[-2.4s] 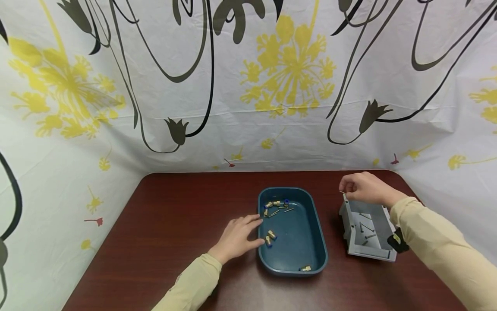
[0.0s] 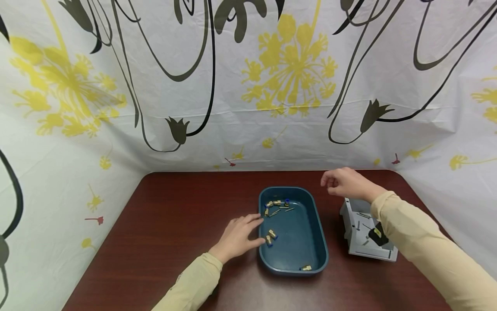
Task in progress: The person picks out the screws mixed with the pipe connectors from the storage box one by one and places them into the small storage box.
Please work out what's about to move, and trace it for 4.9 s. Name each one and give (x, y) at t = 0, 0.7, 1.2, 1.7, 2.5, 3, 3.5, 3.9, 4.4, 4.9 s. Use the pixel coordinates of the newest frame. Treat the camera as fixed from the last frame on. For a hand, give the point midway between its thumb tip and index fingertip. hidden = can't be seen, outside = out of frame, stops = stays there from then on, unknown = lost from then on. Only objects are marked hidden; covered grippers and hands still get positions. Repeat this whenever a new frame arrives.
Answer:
thin metal screw: (274, 213) (274, 213) (274, 213) hidden hidden (274, 216) (271, 220) (272, 221) (276, 211) (285, 204)
right hand: (331, 188) (295, 198) (281, 208) (276, 212) (277, 218) (277, 222) (275, 224) (275, 223) (280, 212) (288, 205)

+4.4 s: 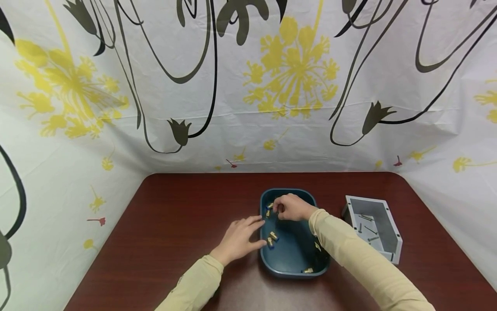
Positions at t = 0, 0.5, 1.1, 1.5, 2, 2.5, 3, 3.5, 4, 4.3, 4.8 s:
thin metal screw: (277, 213) (286, 206) (302, 201) (314, 198) (332, 196) (350, 196) (361, 199) (364, 226) (364, 226) hidden hidden
right hand: (281, 214) (290, 207) (306, 201) (317, 199) (337, 196) (354, 197) (365, 201) (368, 207) (338, 198) (314, 200) (290, 206)

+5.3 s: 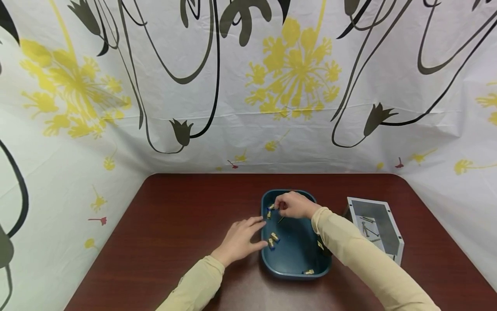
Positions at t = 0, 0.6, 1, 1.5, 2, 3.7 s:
right hand: (282, 212) (283, 217) (284, 220) (283, 222) (283, 225) (289, 213)

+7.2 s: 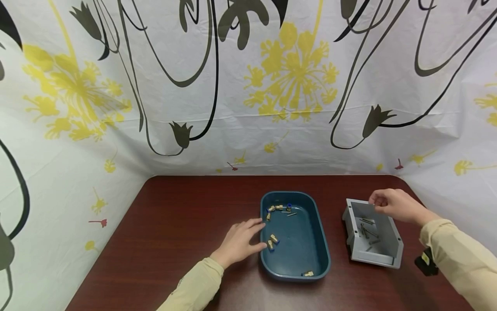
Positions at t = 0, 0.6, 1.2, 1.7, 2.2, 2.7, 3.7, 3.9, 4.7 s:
thin metal screw: (292, 214) (292, 214) (292, 214) (292, 214) hidden hidden (287, 220) (287, 221) (284, 224)
right hand: (377, 207) (348, 199) (300, 198) (290, 207) (292, 213) (292, 215) (292, 221) (292, 223) (288, 226)

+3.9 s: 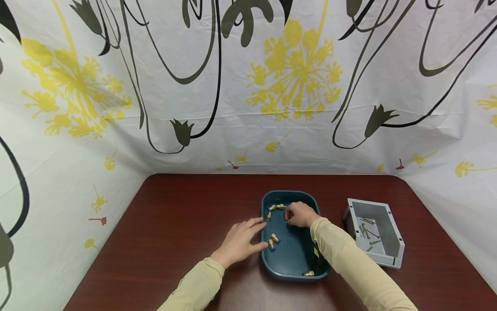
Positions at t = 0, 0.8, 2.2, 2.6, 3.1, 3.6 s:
thin metal screw: (288, 220) (285, 223) (287, 203) (301, 199) (320, 198) (340, 196)
right hand: (293, 222) (289, 225) (291, 204) (305, 199) (325, 198) (344, 197)

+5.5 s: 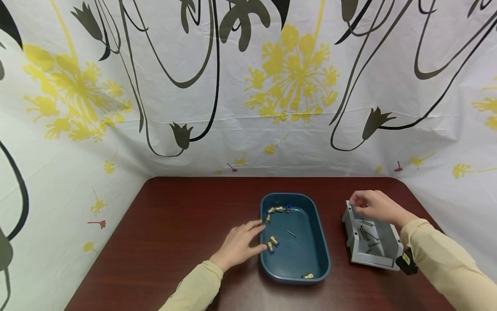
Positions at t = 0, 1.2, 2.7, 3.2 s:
right hand: (357, 208) (287, 215) (291, 230) (290, 231)

